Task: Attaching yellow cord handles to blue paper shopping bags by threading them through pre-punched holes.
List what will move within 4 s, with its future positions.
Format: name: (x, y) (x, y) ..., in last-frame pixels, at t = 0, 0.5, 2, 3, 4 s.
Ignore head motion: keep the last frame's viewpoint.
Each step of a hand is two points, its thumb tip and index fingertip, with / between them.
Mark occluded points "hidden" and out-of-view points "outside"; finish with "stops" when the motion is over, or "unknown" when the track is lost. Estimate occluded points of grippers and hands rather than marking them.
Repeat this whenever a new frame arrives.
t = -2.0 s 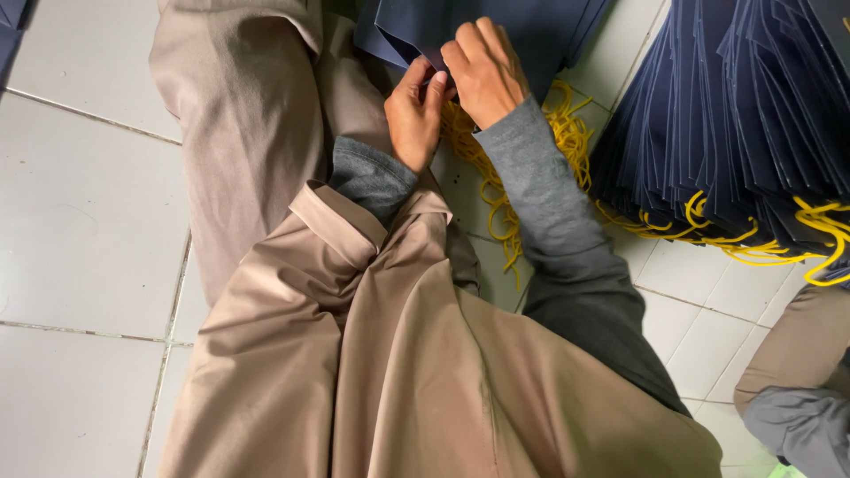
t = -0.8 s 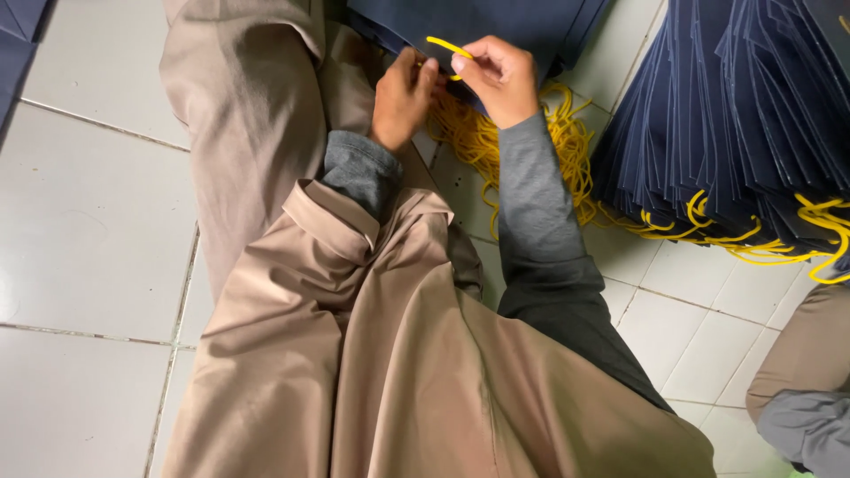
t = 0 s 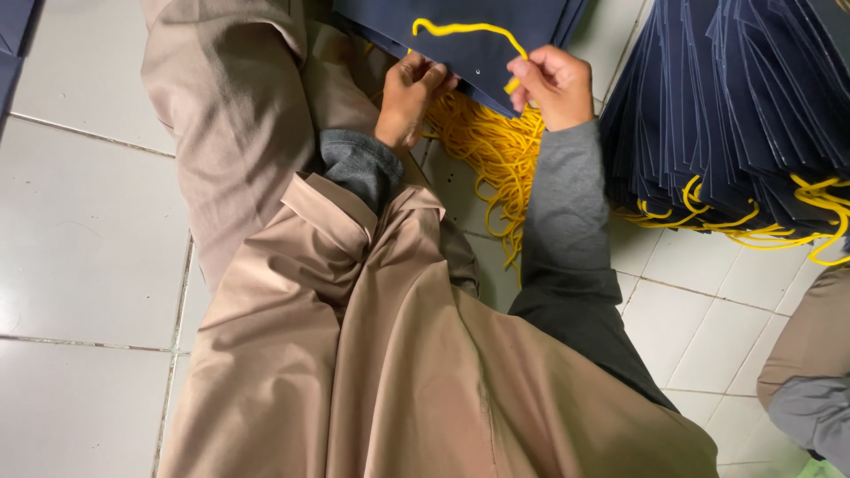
navy blue paper bag: (467, 37) (469, 30) (479, 27) (476, 20) (476, 18)
yellow cord handle: (478, 28) (433, 76) (414, 70) (404, 56) (397, 46)
left hand: (439, 68)/(440, 61) (440, 65)/(438, 46) (445, 79)/(430, 33) (442, 70)/(437, 42) (440, 63)/(434, 41)
right hand: (515, 69)/(512, 70) (473, 64)/(474, 51) (468, 54)/(469, 56) (464, 53)/(460, 50) (461, 48)/(466, 50)

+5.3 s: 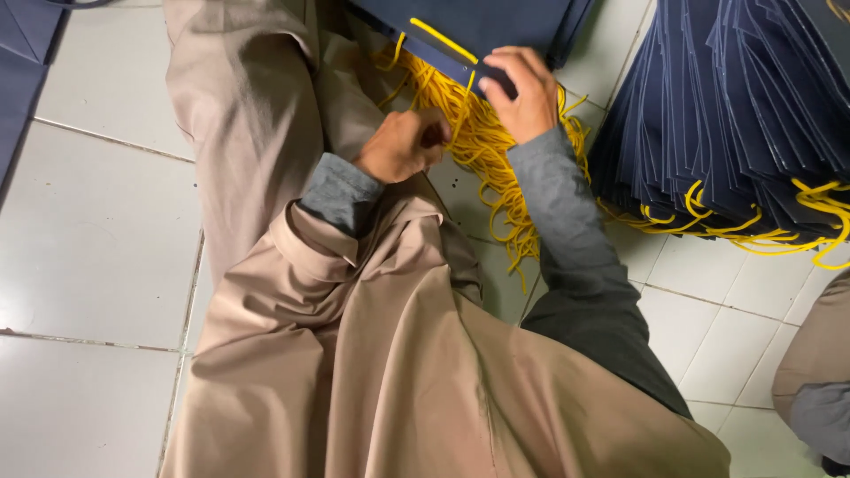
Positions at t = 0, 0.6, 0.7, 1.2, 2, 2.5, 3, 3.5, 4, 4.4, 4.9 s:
navy blue paper bag: (478, 27) (481, 37) (479, 33) (479, 32) (472, 33) (471, 33) (472, 34) (491, 31) (485, 29) (495, 37) (493, 35)
yellow cord handle: (445, 40) (448, 41) (440, 35) (436, 35) (426, 41) (428, 44) (433, 44) (454, 39) (451, 46) (455, 39) (457, 41)
left hand: (436, 156)/(442, 142) (449, 100)/(453, 94) (447, 100)/(450, 89) (440, 88)/(439, 83) (439, 87)/(439, 79) (427, 77)/(426, 76) (449, 90)/(438, 64) (443, 87)/(440, 72) (422, 58)/(412, 47) (423, 57)/(423, 45) (430, 82)/(431, 65)
right hand: (486, 83)/(489, 69) (454, 128)/(456, 119) (462, 118)/(462, 107) (447, 79)/(452, 72) (448, 85)/(451, 83) (448, 91)/(452, 79) (453, 89)/(451, 81) (476, 78)/(477, 74) (476, 96)/(476, 86) (435, 113)/(452, 84) (445, 113)/(446, 103)

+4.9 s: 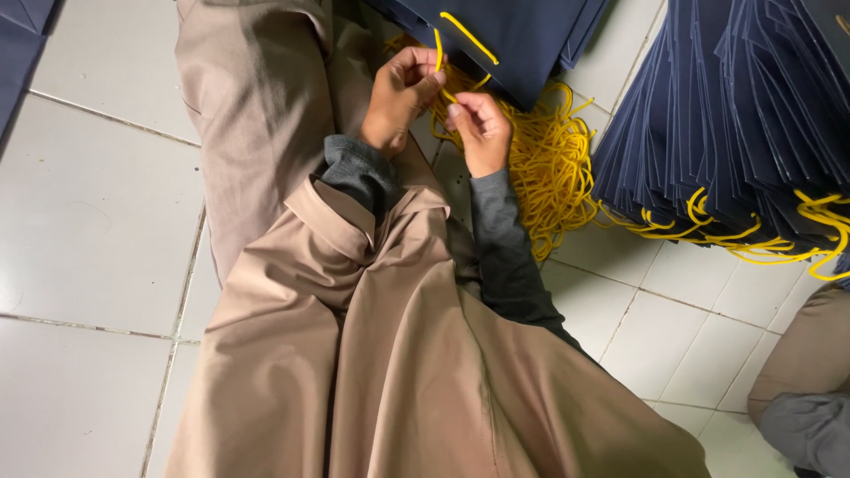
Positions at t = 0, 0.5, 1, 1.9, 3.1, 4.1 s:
yellow cord handle: (469, 37) (442, 49) (431, 52) (427, 51) (446, 53) (444, 61)
left hand: (440, 78)/(442, 60) (429, 72)/(432, 58) (422, 68)/(425, 56) (419, 54)/(419, 49) (428, 67)/(429, 56) (429, 70)/(427, 58)
right hand: (453, 110)/(455, 99) (444, 57)/(443, 47) (437, 58)/(437, 46) (439, 67)/(433, 47) (462, 54)/(461, 45) (458, 61)/(458, 62)

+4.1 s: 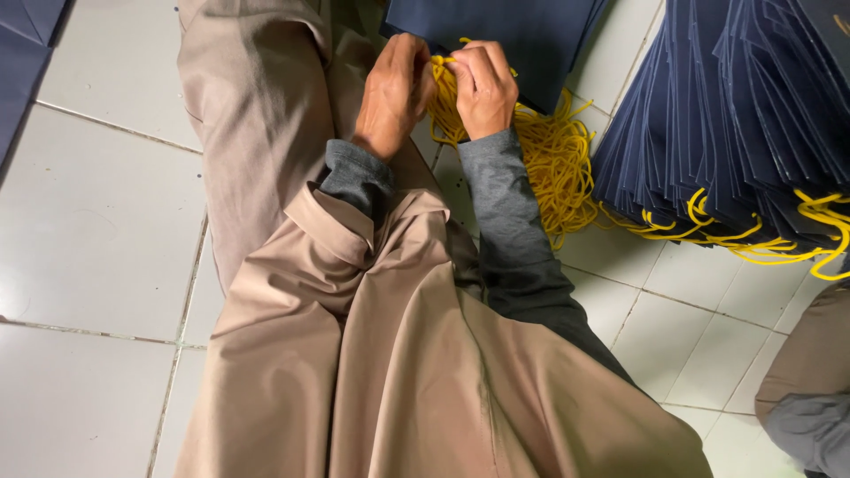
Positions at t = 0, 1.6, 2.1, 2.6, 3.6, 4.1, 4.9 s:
navy blue paper bag: (505, 27) (493, 31) (489, 11) (635, 29) hidden hidden hidden
yellow cord handle: (444, 60) hidden (474, 2) hidden hidden hidden hidden
navy blue paper bag: hidden hidden hidden (498, 28) (485, 71) (508, 56) (508, 56)
yellow cord handle: hidden hidden hidden hidden (590, 132) (629, 158) (726, 219)
left hand: (429, 69)/(427, 57) (441, 50)/(445, 41) (461, 37)/(462, 28) (453, 46)/(452, 11) (402, 45)/(367, 15) (526, 138)/(523, 74) (512, 173)/(525, 160)

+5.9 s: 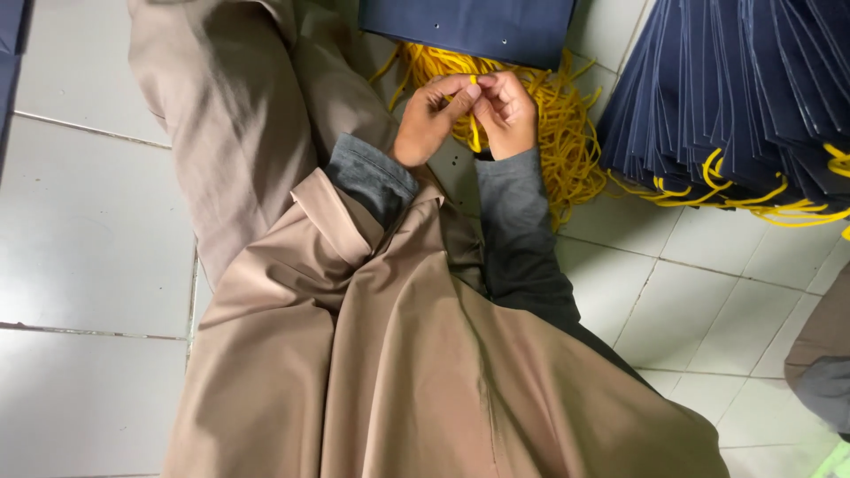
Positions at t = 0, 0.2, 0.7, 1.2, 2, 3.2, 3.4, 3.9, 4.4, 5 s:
navy blue paper bag: (467, 27) (467, 27) (439, 14) (414, 9) (417, 13) outside (431, 2) (446, 17) (437, 9) (430, 6)
yellow cord handle: (474, 106) (484, 87) (470, 50) (437, 52) (449, 80) (437, 20) (437, 32) (462, 33) (495, 9) (488, 9)
left hand: (476, 92)/(487, 86) (444, 68)/(446, 54) (410, 43)/(417, 53) (406, 55)/(414, 59) (414, 55)/(413, 39) (415, 38)/(404, 6) (420, 36)/(412, 27) (408, 23)/(396, 1) (416, 35)/(412, 6) (415, 35)/(422, 18)
right hand: (476, 99)/(479, 83) (492, 84)/(494, 72) (464, 53)/(463, 39) (425, 48)/(417, 36) (426, 47)/(427, 35) (445, 37)/(448, 26) (444, 53)/(453, 43) (536, 92)/(540, 89) (464, 43)/(465, 34) (453, 40)/(454, 28)

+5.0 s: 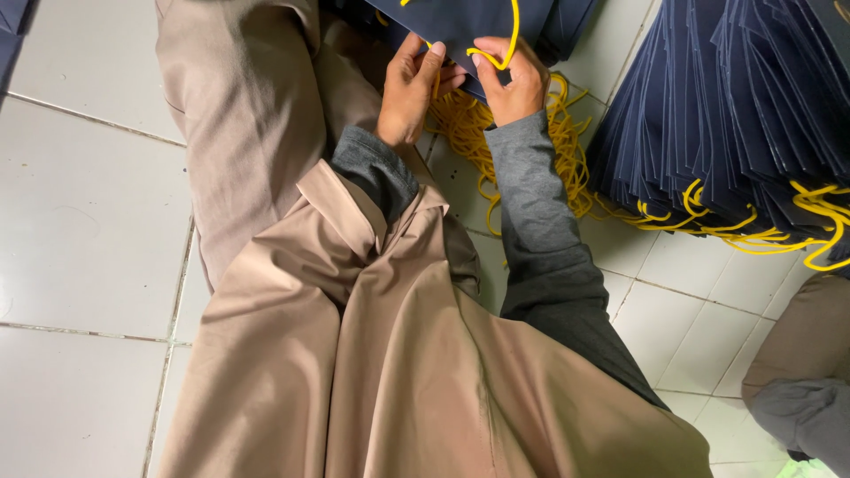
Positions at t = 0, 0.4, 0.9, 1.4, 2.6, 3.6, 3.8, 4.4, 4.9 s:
yellow cord handle: (513, 33) (500, 33) (515, 29) (471, 17) (446, 30) (433, 51) (440, 43) (435, 44) (432, 42)
left hand: (440, 50)/(447, 35) (442, 50)/(448, 37) (445, 58)/(452, 42) (449, 63)/(448, 43) (456, 97)/(463, 94) (457, 116)/(459, 104) (441, 125)/(444, 108) (435, 113)/(432, 103) (427, 108)/(421, 91)
right hand: (477, 58)/(480, 48) (475, 59)/(472, 57) (471, 61)/(473, 59) (466, 57)/(466, 53) (478, 115)/(478, 97) (482, 121)/(491, 111) (463, 126)/(468, 119) (445, 95)/(455, 88) (446, 109)/(446, 100)

